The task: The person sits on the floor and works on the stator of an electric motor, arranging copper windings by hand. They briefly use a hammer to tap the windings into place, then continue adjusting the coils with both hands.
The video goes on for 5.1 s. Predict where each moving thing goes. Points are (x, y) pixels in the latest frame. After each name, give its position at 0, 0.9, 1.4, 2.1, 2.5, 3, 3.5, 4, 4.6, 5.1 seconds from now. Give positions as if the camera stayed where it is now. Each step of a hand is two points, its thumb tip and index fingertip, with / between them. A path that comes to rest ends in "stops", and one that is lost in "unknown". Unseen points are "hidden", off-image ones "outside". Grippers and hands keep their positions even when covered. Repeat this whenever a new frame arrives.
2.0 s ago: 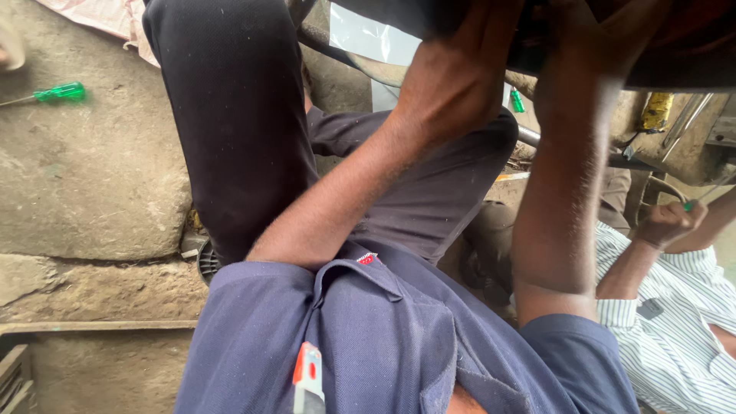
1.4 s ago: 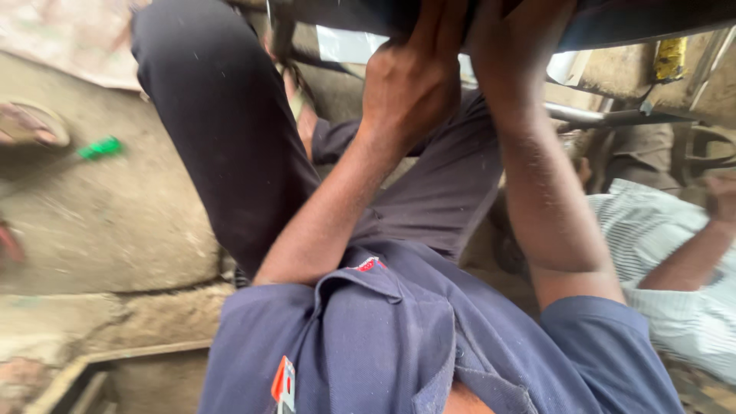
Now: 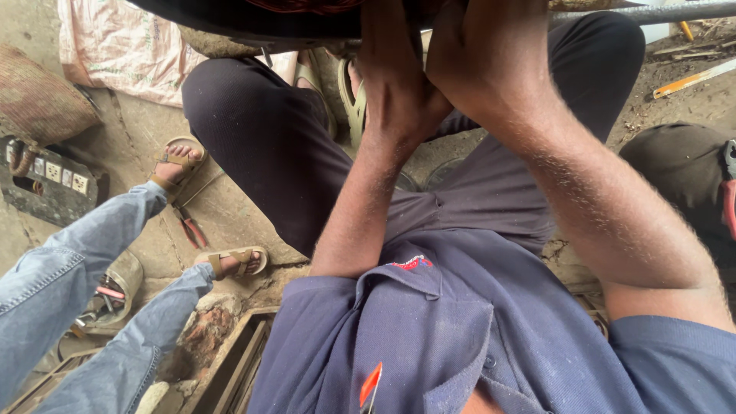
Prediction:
left hand: (465, 40)/outside (456, 52)/outside (463, 55)/outside (431, 62)/(418, 25) (447, 67)/(417, 14) (442, 61)/(420, 20) (431, 67)/(407, 8) (429, 69)/(397, 3) (439, 72)/(398, 3) (431, 86)/(407, 11)
right hand: (470, 10)/(455, 23) (449, 4)/(456, 19) (452, 6)/(456, 15) (444, 4)/(443, 12) (441, 16)/(449, 15) (447, 8)/(449, 9) (458, 10)/(450, 12) outside outside/(450, 4) (434, 16)/outside

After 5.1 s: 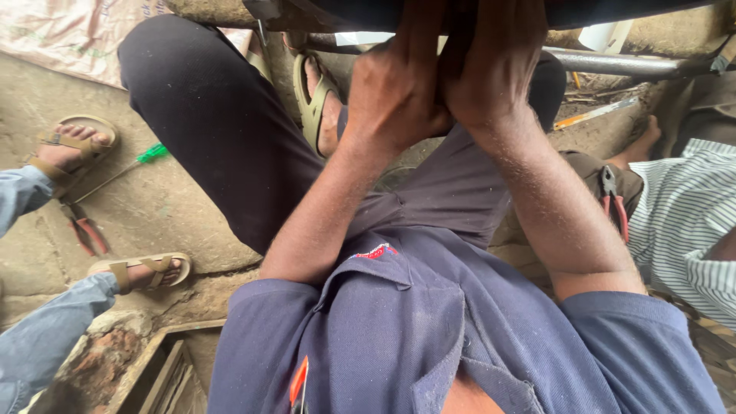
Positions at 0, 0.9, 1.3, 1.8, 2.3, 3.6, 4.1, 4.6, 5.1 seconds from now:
left hand: (433, 84)/(427, 4) (432, 81)/(461, 28) (534, 70)/outside (517, 60)/outside (516, 57)/outside (508, 52)/outside (514, 51)/outside stops
right hand: (464, 12)/outside (455, 27)/(456, 8) (457, 23)/outside (456, 17)/outside (460, 5)/outside (448, 9)/outside stops

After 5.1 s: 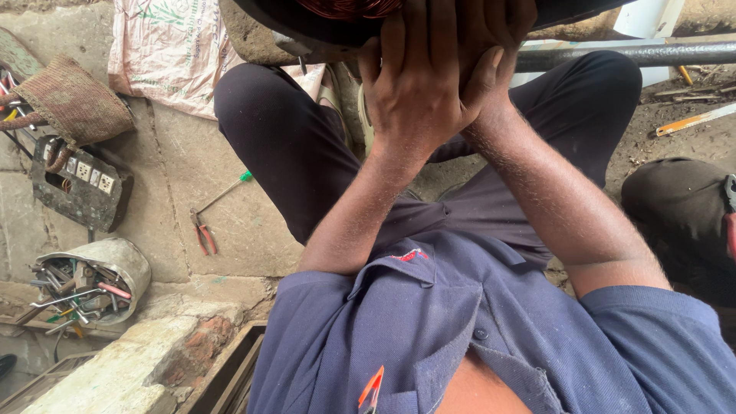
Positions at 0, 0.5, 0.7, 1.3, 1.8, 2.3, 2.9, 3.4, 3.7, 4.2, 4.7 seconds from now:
left hand: (498, 51)/outside (499, 51)/outside (499, 53)/outside (495, 51)/(442, 7) (502, 62)/(444, 1) (425, 30)/(406, 2) outside outside/(432, 11) outside outside outside
right hand: (437, 27)/(443, 10) (434, 29)/(442, 13) (435, 29)/(442, 9) (440, 33)/(448, 4) (444, 36)/outside (442, 31)/outside (450, 27)/outside (424, 32)/outside (412, 39)/outside (446, 26)/outside (440, 34)/outside

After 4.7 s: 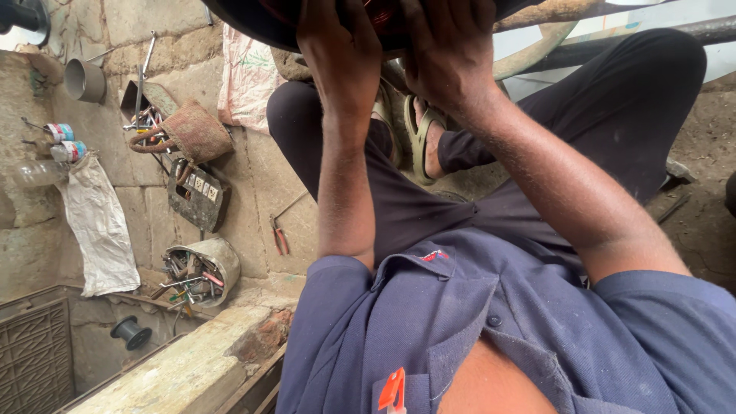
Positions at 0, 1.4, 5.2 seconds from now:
right hand: (421, 36)/outside (430, 40)/(414, 9) (610, 253)/(630, 222)

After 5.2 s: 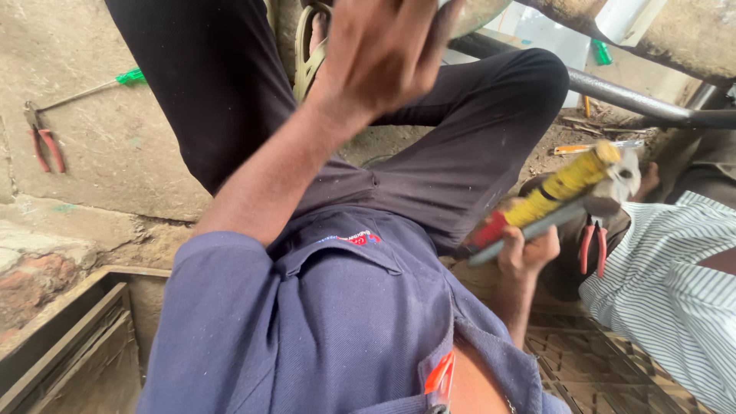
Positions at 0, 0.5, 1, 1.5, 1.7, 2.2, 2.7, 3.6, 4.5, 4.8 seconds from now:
yellow and red taped rod: (534, 205) (477, 83) (475, 66) (475, 47) (482, 43) (494, 29) (502, 39) (529, 80) (586, 193) (535, 197)
hammer with grey handle: (566, 214) (550, 124) (600, 147) (641, 140) (644, 51) (699, 47) (703, 121) (673, 116) (602, 217) (538, 213)
left hand: (449, 11)/outside (469, 93)/(494, 94) (443, 20)/(504, 45) outside/(502, 20) outside/(507, 13) outside/(516, 17) (489, 2)/(525, 25) (504, 42)/(549, 82) outside outside
right hand: (509, 229)/(518, 207) (485, 154)/(508, 127) (534, 163)/(561, 142) (619, 151)/(680, 107) (629, 71)/(703, 15) (680, 50)/(665, 83) (730, 103)/(684, 123) (607, 139)/(701, 72) (559, 209)/(604, 210) (517, 205)/(548, 205)

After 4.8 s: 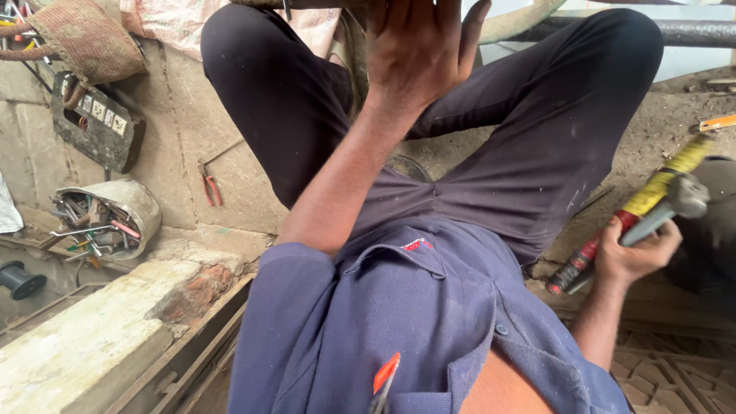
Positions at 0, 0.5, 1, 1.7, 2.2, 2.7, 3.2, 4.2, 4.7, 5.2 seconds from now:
yellow and red taped rod: (638, 207) (598, 200) (622, 219) (447, 91) (437, 98) (436, 100) (580, 139) hidden hidden hidden
hammer with grey handle: (646, 225) (592, 221) (635, 241) (645, 169) (639, 167) (535, 73) (619, 158) hidden hidden hidden
right hand: (614, 218)/(659, 215) (579, 201)/(607, 200) (601, 233)/(646, 230) (615, 191)/(698, 141) (653, 146)/(726, 78) (535, 101)/(557, 47) (562, 203)/(678, 133) (595, 183)/(588, 173) (669, 173)/(685, 163) (462, 11)/(454, 7)

